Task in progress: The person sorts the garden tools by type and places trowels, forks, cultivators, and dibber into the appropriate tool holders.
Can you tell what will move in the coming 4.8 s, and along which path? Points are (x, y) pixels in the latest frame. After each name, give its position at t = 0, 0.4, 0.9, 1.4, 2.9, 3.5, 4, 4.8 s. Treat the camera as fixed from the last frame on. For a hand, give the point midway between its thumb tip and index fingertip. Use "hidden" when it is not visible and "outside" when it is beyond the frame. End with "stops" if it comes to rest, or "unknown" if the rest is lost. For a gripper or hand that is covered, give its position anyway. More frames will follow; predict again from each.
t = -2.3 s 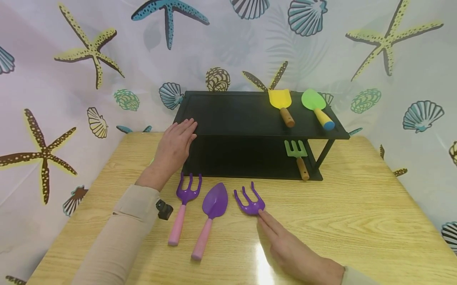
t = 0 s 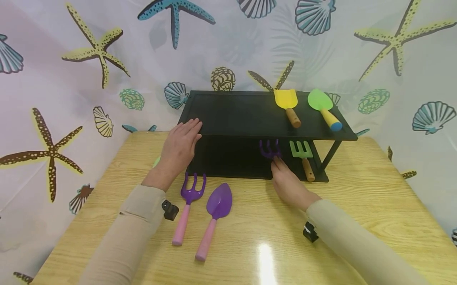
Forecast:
right hand: (273, 168) (271, 164) (268, 161) (266, 163) (303, 170) (344, 153) (339, 132) (330, 127)

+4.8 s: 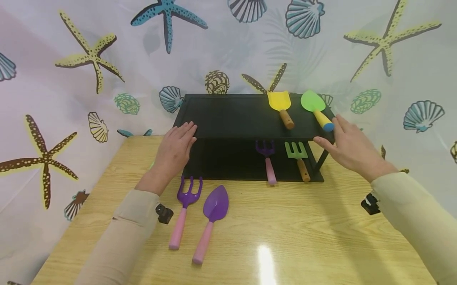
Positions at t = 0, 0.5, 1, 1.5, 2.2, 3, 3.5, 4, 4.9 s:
purple trowel with pink handle: (211, 221) (211, 221) (211, 221) (211, 221) (211, 221) (211, 221) (213, 220) (212, 218) (206, 197)
left hand: (199, 134) (199, 133) (200, 141) (203, 161) (211, 195) (219, 228) (218, 231) (213, 229) (207, 209)

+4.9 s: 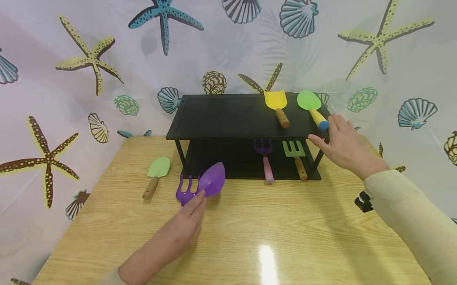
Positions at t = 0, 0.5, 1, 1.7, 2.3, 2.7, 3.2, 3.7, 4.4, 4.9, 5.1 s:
purple trowel with pink handle: (204, 196) (208, 182) (215, 168) (218, 128) (224, 112) (230, 109) stops
left hand: (205, 207) (207, 194) (213, 183) (220, 142) (230, 120) (236, 118) (238, 122) (243, 115) (230, 111) (215, 122) (209, 127)

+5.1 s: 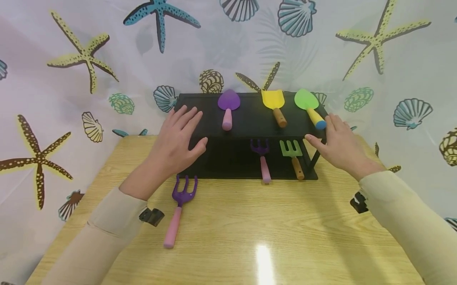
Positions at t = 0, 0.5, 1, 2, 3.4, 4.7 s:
purple garden fork with pink handle: (180, 206) (180, 206) (180, 206) (180, 206) (181, 203) (195, 184)
left hand: (207, 126) (194, 144) (184, 170) (191, 210) (184, 213) (197, 193)

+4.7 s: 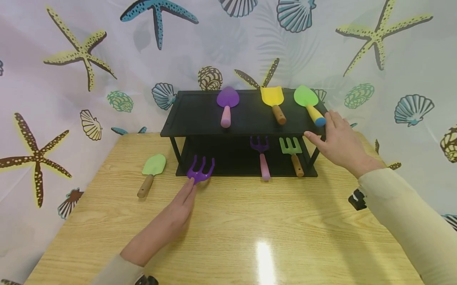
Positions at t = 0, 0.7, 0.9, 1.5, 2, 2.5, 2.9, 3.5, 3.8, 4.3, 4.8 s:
purple garden fork with pink handle: (193, 182) (209, 165) (212, 161) (220, 152) stops
left hand: (196, 191) (210, 174) (214, 170) (225, 158) (228, 157) (231, 161) (232, 159) (227, 158) (222, 160) (207, 163) (190, 169)

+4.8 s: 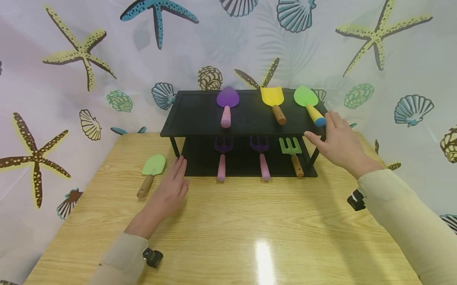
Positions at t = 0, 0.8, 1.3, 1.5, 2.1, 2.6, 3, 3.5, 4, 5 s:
light green trowel with wooden handle: (151, 174) (151, 174) (151, 173) (150, 173) (148, 173) (146, 168) (143, 157) (140, 136) (145, 117) (185, 108)
left hand: (190, 169) (164, 171) (159, 173) (158, 176) (157, 177) (154, 174) (153, 163) (151, 143) (155, 125) (187, 121)

